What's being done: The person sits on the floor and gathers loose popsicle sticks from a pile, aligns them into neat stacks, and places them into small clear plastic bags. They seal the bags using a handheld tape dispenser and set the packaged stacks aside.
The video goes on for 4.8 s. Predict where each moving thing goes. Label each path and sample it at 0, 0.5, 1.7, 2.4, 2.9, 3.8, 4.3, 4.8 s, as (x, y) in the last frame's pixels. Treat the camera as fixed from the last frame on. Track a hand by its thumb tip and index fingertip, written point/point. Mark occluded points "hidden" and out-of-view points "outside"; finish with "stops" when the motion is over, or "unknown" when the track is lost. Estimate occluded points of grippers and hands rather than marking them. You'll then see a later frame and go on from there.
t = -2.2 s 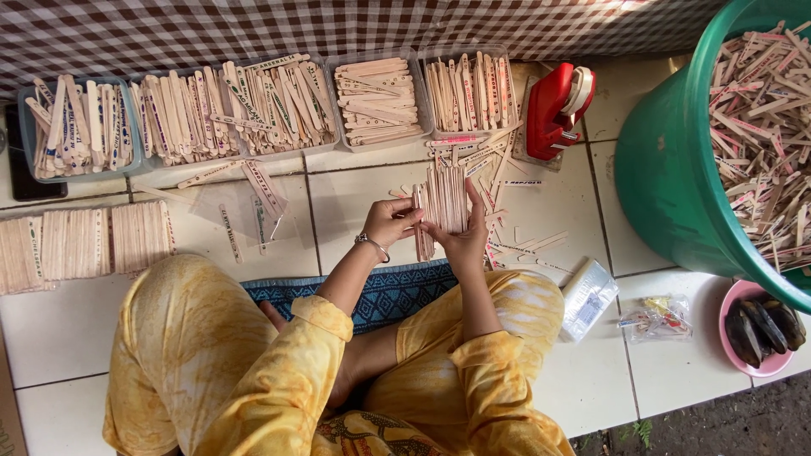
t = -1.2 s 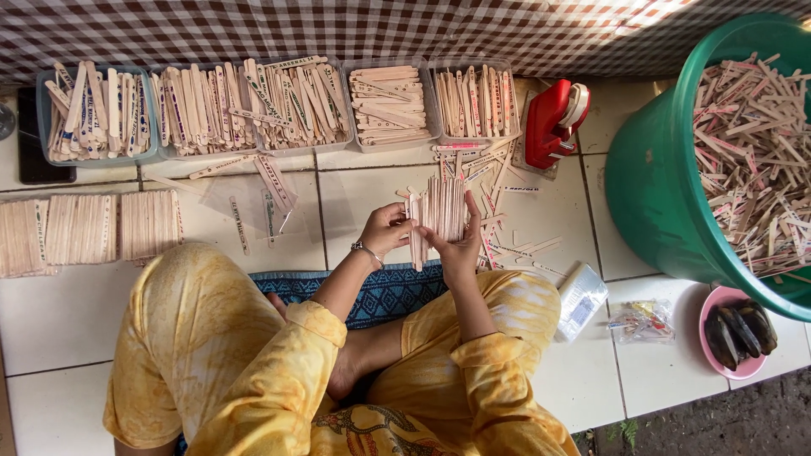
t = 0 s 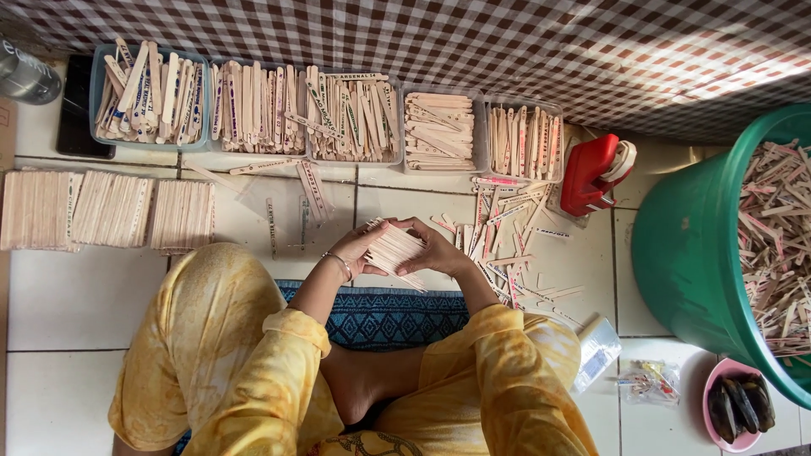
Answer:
bundle of wooden popsicle sticks: (394, 250) (376, 238) (393, 238) (429, 229) (427, 229) (416, 263) (417, 250) (401, 244)
small clear plastic bag: (380, 215) (380, 215) (380, 215) (359, 219) (363, 215) (383, 233) (380, 226) (380, 236)
left hand: (392, 223)/(390, 224) (373, 229)/(358, 227) (386, 260)/(387, 213) (369, 250)/(368, 250) (374, 243)/(376, 239) (394, 247)/(399, 244) (386, 256)/(392, 241) (403, 277)/(413, 253)
right hand: (395, 277)/(389, 221) (378, 263)/(382, 223) (404, 258)/(402, 220) (423, 254)/(447, 219) (421, 254)/(444, 218) (420, 289)/(430, 247) (416, 277)/(432, 237) (408, 276)/(415, 239)

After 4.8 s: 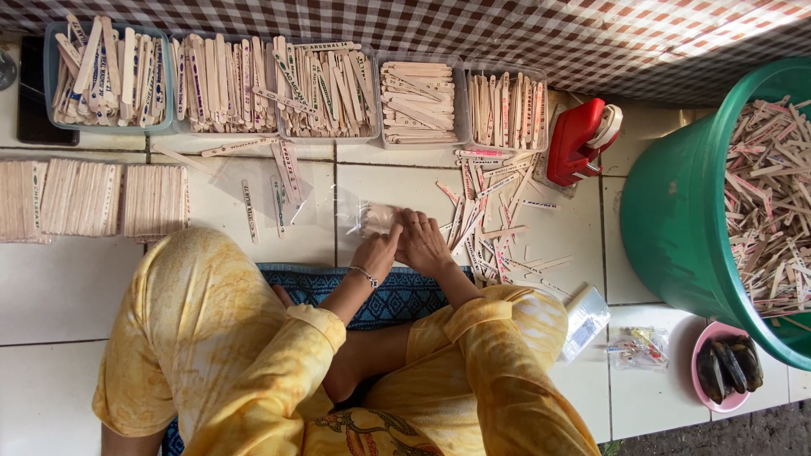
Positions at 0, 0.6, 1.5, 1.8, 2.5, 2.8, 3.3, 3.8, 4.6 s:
bundle of wooden popsicle sticks: (385, 222) (382, 231) (381, 227) (377, 229) (375, 228) (373, 227) (367, 226) stops
small clear plastic bag: (365, 215) (368, 229) (378, 227) (376, 229) (377, 228) (375, 227) (370, 226) stops
left hand: (389, 255)/(399, 230) (393, 254)/(405, 213) (384, 235)/(389, 207) (388, 235)/(386, 207) (388, 233)/(386, 205) (390, 233)/(386, 205) (387, 232)/(381, 204) (392, 242)/(378, 202) (373, 253)/(373, 208)
right hand: (393, 254)/(399, 217) (400, 236)/(408, 220) (404, 223)/(401, 222) (408, 214)/(408, 213) (429, 206)/(417, 210) (410, 215)/(408, 217) (413, 217)/(411, 223) (407, 228)/(407, 224) (325, 101)/(316, 87)

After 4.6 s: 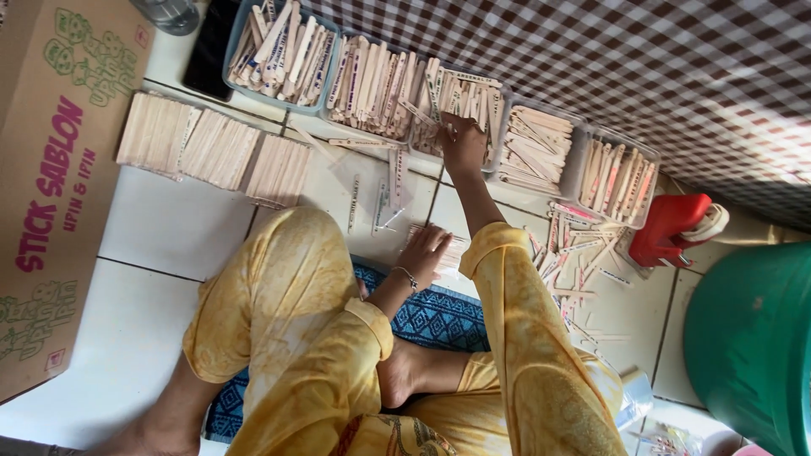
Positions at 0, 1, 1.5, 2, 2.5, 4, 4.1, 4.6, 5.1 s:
bundle of wooden popsicle sticks: (435, 251) (431, 249) (423, 239) (420, 237) (426, 245) (437, 255) (435, 252) (435, 252) (437, 259)
small clear plastic bag: (437, 251) (434, 249) (428, 240) (424, 238) (427, 245) (439, 256) (437, 253) (438, 252) (441, 261)
green-printed popsicle stick: (435, 101) (497, 235) (487, 234) (467, 263) hidden hidden hidden hidden hidden
dark-lettered popsicle stick: (354, 204) (354, 204) (354, 204) (354, 204) (354, 204) (499, 237) (497, 241) (486, 268) (468, 251)
left hand: (438, 277)/(452, 237) (434, 276)/(444, 234) (432, 265)/(436, 226) (432, 261)/(435, 224) (441, 273)/(442, 229) (448, 285)/(451, 238) (447, 283)/(449, 237) (443, 283)/(448, 237) (438, 290)/(457, 241)
right hand: (447, 128)/(443, 113) (509, 251)/(510, 247) (490, 258)/(494, 250) (490, 265)/(486, 265) (452, 227)/(452, 222) (499, 256)/(502, 250) (498, 258)/(500, 252) (483, 275)/(483, 265) (475, 257)/(481, 258)

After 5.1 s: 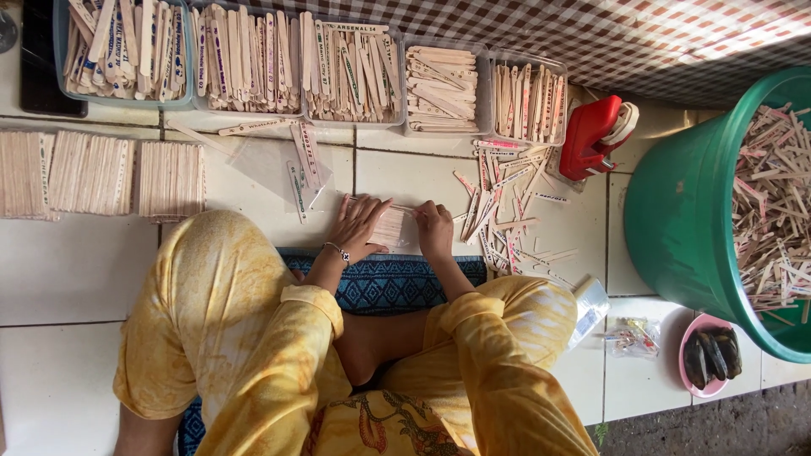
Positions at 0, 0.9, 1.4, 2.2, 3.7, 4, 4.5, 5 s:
bundle of wooden popsicle sticks: (376, 224) (369, 213) (373, 201) stops
small clear plastic bag: (380, 225) (373, 213) (376, 201) stops
pink-printed popsicle stick: hidden (470, 213) (470, 213) (478, 212) (408, 225) (403, 225) stops
left hand: (386, 254)/(390, 201) (383, 225)/(383, 192) (377, 216)/(378, 191) (381, 216)/(388, 195) (387, 220)/(389, 190) stops
right hand: (414, 211)/(420, 211) (405, 216)/(413, 196) (411, 216)/(415, 194) (475, 217)/(486, 208) (410, 227)/(404, 223) (410, 229)/(405, 228) (416, 223)/(407, 227) (406, 224)/(402, 227)

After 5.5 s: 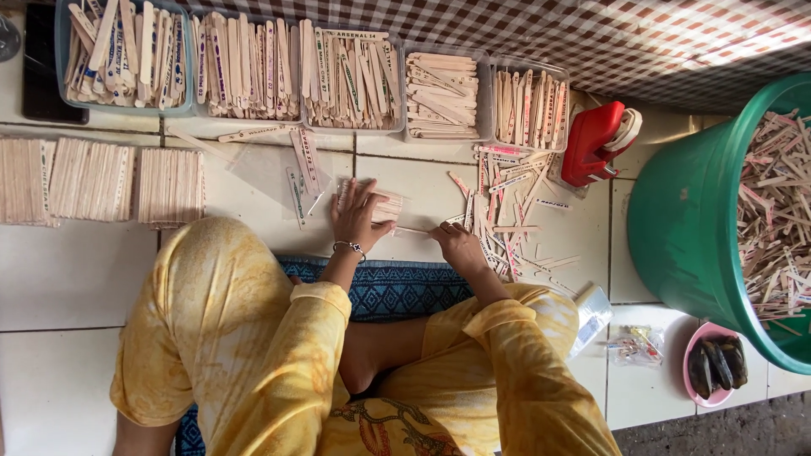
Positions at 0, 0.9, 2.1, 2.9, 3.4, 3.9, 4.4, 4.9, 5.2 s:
bundle of wooden popsicle sticks: (370, 204) (372, 212) (400, 256) (411, 261) (409, 253) (403, 245) (400, 240) stops
small clear plastic bag: (373, 204) (374, 212) (400, 256) (411, 259) (409, 253) (403, 244) (400, 239) stops
left hand: (392, 226)/(384, 203) (383, 221)/(386, 197) (397, 254)/(405, 248) (399, 256)/(405, 251) (403, 247)/(402, 247) (396, 234)/(395, 236) (385, 232)/(383, 226) (384, 236)/(393, 234) (389, 235)/(392, 219)
right hand: (435, 235)/(434, 238) (416, 237)/(415, 237) (398, 260)/(400, 252) (410, 275)/(414, 253) (418, 256)/(420, 255) (412, 252)/(417, 238) (421, 238)/(427, 235) (425, 242)/(424, 239) (420, 241)/(426, 231)

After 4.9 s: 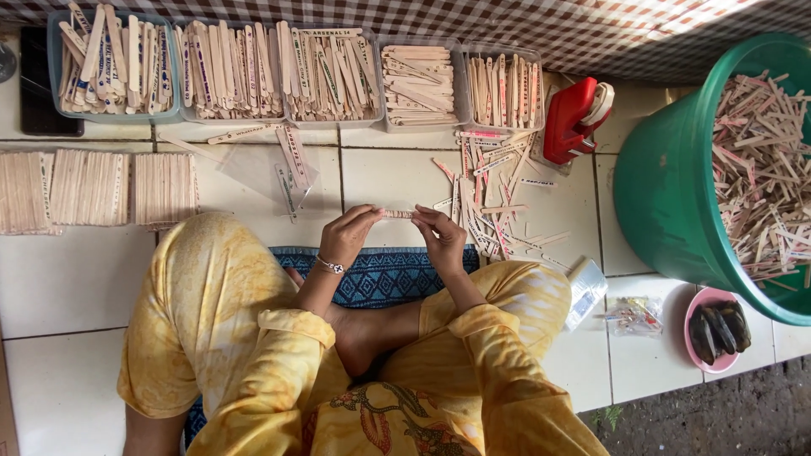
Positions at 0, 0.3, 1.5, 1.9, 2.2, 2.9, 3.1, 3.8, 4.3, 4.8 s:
bundle of wooden popsicle sticks: (398, 215) (396, 215) (448, 184) (472, 177) (509, 170) (507, 179) (493, 181) (337, 209) (104, 211) (78, 173)
small clear plastic bag: (398, 215) (396, 215) (450, 185) (472, 177) (509, 170) (507, 179) (493, 181) (337, 209) (104, 211) (78, 173)
piece of clear tape: hidden hidden (586, 128) (576, 150) (579, 156) (504, 175) hidden hidden hidden hidden
left hand: (376, 216)/(384, 213) (381, 214)/(382, 199) (437, 186)/(441, 179) (459, 177)/(461, 166) (498, 168)/(499, 155) (500, 177)/(491, 176) (496, 172)/(480, 165) (330, 210)/(310, 207) (113, 204)/(86, 201) (116, 199)/(33, 164)
right hand: (416, 219)/(415, 215) (412, 218)/(416, 208) (585, 128)/(580, 136) (576, 152)/(573, 157) (575, 163)/(573, 167) (503, 172)/(498, 187) (491, 186)/(497, 191) (365, 223)/(370, 220) (360, 266)/(365, 264) (373, 286)/(378, 278)

